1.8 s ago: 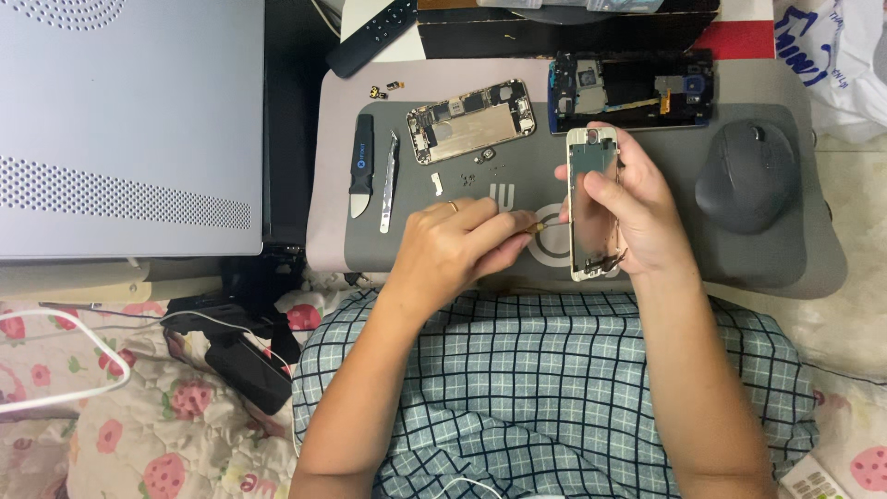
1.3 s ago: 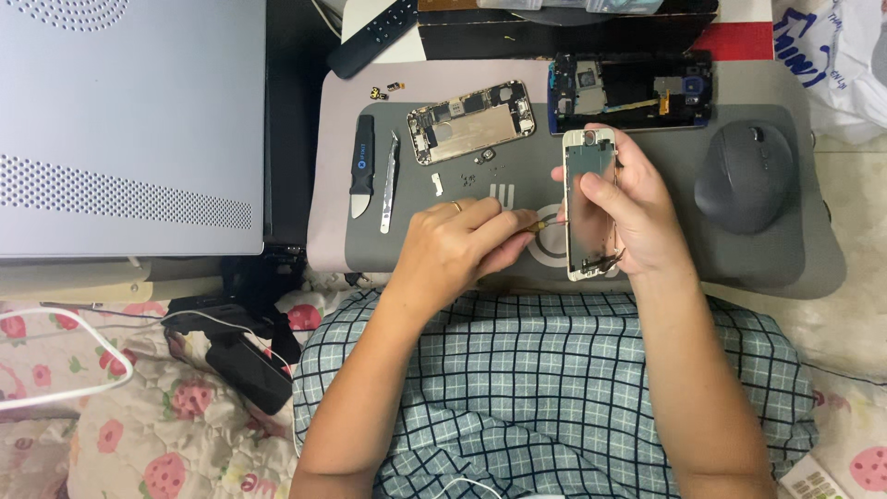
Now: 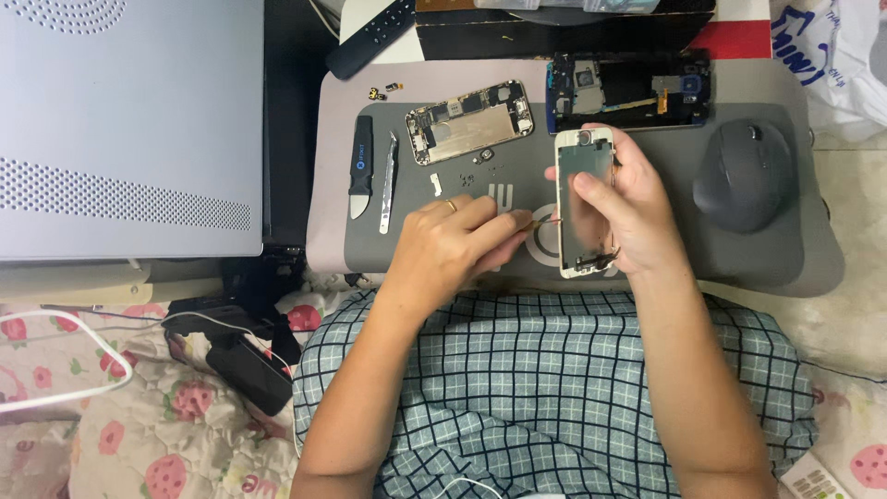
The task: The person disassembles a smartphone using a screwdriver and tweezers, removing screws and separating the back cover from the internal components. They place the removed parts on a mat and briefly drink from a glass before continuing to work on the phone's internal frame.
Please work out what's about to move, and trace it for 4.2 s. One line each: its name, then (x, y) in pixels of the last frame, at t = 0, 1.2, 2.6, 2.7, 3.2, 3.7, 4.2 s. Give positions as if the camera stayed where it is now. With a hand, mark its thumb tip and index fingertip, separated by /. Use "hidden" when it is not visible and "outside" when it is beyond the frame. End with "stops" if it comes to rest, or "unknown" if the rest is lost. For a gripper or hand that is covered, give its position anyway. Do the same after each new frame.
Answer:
small gold screwdriver: (531, 226) (512, 230) (494, 214) (505, 220) (524, 224) (524, 225) (515, 235)
left hand: (522, 226)/(514, 227) (520, 239)/(520, 226) (494, 217)/(510, 209) (501, 225)/(515, 217) (518, 227)/(527, 224) (516, 227)/(524, 227) (510, 238)/(515, 230)
right hand: (573, 187)/(582, 135) (556, 182)/(568, 133) (562, 184)/(581, 131) (564, 183)/(582, 131) (562, 185)/(580, 133) (559, 184)/(578, 132) (554, 183)/(571, 130)

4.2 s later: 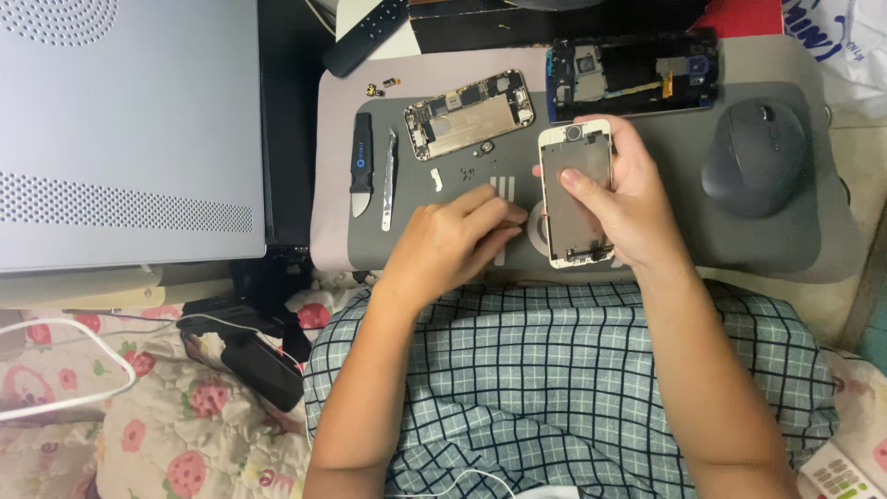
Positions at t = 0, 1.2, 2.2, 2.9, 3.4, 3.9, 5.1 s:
small gold screwdriver: (517, 227) (492, 199) (531, 195) (530, 199) (526, 200) (519, 207) (508, 205)
left hand: (512, 230)/(516, 223) (473, 199)/(489, 182) (521, 205)/(524, 201) (519, 206)/(522, 204) (514, 206)/(519, 204) (508, 202)/(513, 206) (500, 209)/(507, 203)
right hand: (555, 173)/(572, 117) (570, 160)/(592, 110) (585, 180)/(580, 127) (578, 185)/(575, 135) (570, 189)/(571, 136) (548, 189)/(557, 132) (547, 196)/(560, 141)

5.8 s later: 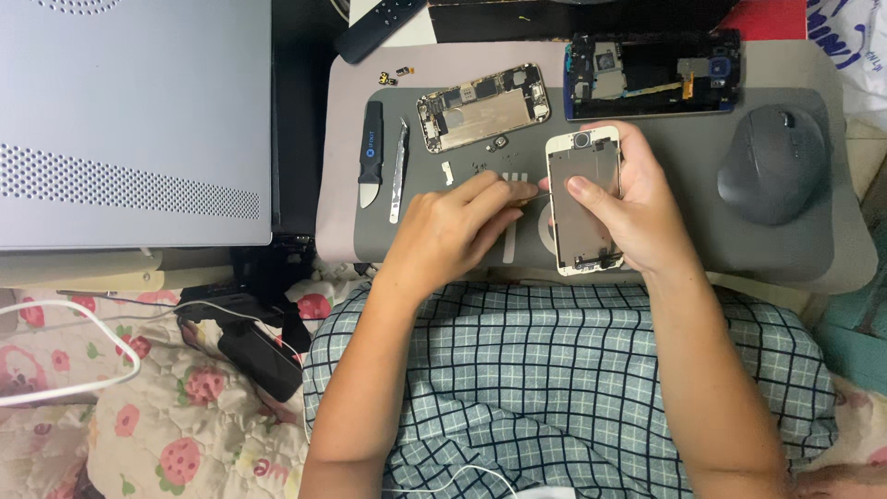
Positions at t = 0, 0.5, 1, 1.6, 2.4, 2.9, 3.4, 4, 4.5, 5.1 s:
white phone screen assembly: (585, 200) (599, 190) (597, 191) (604, 185) (534, 221) (558, 188) (555, 199) (550, 206) stops
small gold screwdriver: (518, 202) (499, 193) (503, 198) (477, 161) (443, 179) (428, 176) (457, 190) (449, 187) (445, 182) (446, 178)
left hand: (515, 207)/(527, 196) (483, 196)/(491, 189) (479, 209)/(499, 174) (473, 175)/(481, 158) (480, 172)/(483, 191) (450, 158)/(471, 164) (477, 173)/(503, 154) (474, 169)/(506, 162) (470, 169)/(503, 173) (469, 168)/(500, 177)
right hand: (565, 190)/(580, 137) (581, 166)/(600, 118) (582, 164)/(602, 114) (594, 160)/(611, 112) (621, 165)/(529, 191) (612, 209)/(550, 166) (596, 198)/(550, 183) (589, 209)/(548, 193) (588, 208)/(545, 195) (589, 207)/(538, 199)

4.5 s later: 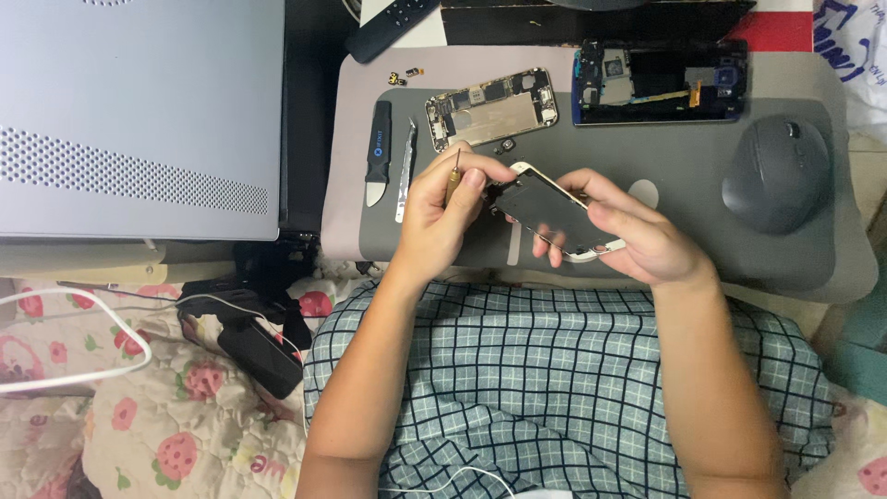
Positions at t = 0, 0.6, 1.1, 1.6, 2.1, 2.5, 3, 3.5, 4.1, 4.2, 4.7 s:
white phone screen assembly: (552, 212) (554, 212) (554, 214) (553, 214) (554, 215) (568, 193) (590, 177) (591, 198) (584, 210) stops
small gold screwdriver: (453, 182) (454, 178) (454, 179) (451, 180) (452, 180) (431, 168) (465, 165) (504, 179) (523, 186) stops
left hand: (478, 169)/(510, 174) (477, 168)/(508, 178) (477, 168)/(509, 177) (475, 169)/(506, 176) (476, 173)/(510, 177) (456, 162)/(481, 141) (473, 169)/(503, 176) (503, 189)/(521, 148) (524, 191)/(527, 187) stops
right hand: (593, 212)/(551, 198) (595, 210)/(543, 201) (595, 210)/(543, 205) (595, 211)/(545, 204) (598, 208)/(545, 204) (610, 190)/(551, 171) (614, 193)/(587, 165) (591, 209)/(569, 157) (580, 197)/(569, 176) stops

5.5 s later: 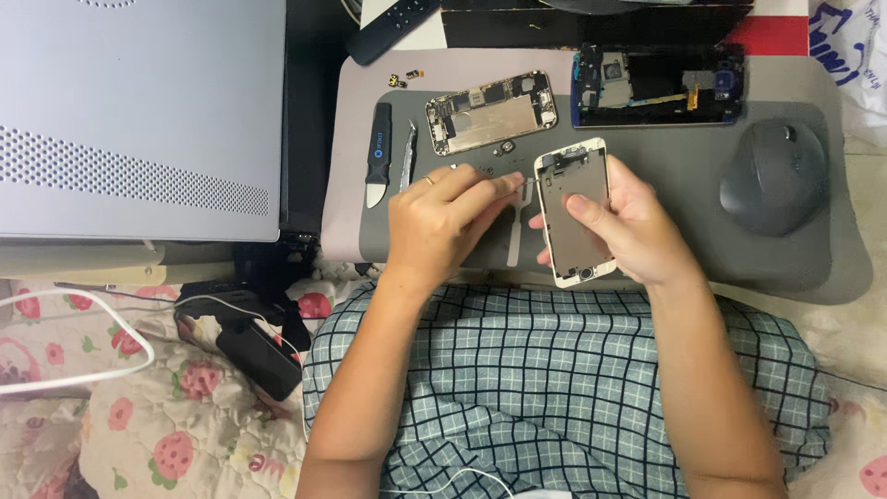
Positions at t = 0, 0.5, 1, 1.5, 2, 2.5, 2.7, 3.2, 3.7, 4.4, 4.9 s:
white phone screen assembly: (577, 212) (582, 213) (581, 211) (581, 212) (581, 210) (595, 198) (593, 198) (596, 197) (597, 198) (609, 193) (600, 198)
small gold screwdriver: (511, 191) (510, 190) (508, 192) (507, 192) (502, 192) hidden hidden hidden hidden (468, 157) hidden
left hand: (505, 191)/(508, 191) (519, 193)/(519, 187) (511, 199)/(516, 193) (507, 197)/(511, 190) (510, 199)/(520, 184) (482, 198)/(496, 188) (479, 204)/(499, 185) (475, 208)/(493, 179) (487, 208)/(505, 184) (473, 165)/(473, 157) (486, 170)/(492, 163)
right hand: (565, 194)/(556, 178) (570, 200)/(560, 178) (570, 202)/(560, 183) (569, 205)/(560, 183) (571, 202)/(561, 181) (587, 187)/(578, 169) (585, 187)/(580, 168) (591, 181)/(584, 167) (591, 179)/(582, 163) (598, 188)/(632, 144) outside

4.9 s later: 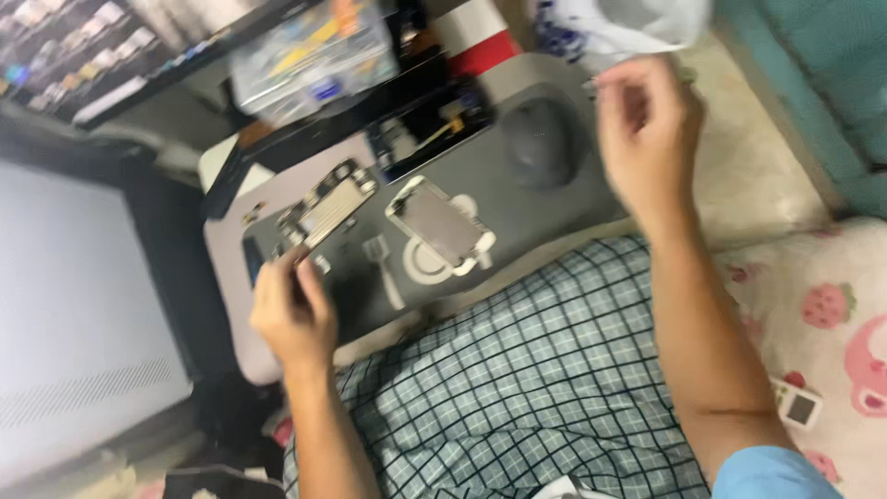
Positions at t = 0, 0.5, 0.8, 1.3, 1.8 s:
glass mug of yellow drink: hidden (625, 136) (621, 138) (700, 122) (679, 134)
left hand: (302, 263)/(308, 254) (303, 259)/(308, 251) (293, 264)/(300, 254) (282, 270)/(291, 260) (271, 279)/(279, 266)
right hand: (611, 95)/(601, 92) (625, 185)/(623, 176) (626, 178)/(617, 174) (726, 147)/(714, 165) (748, 193)/(738, 234)

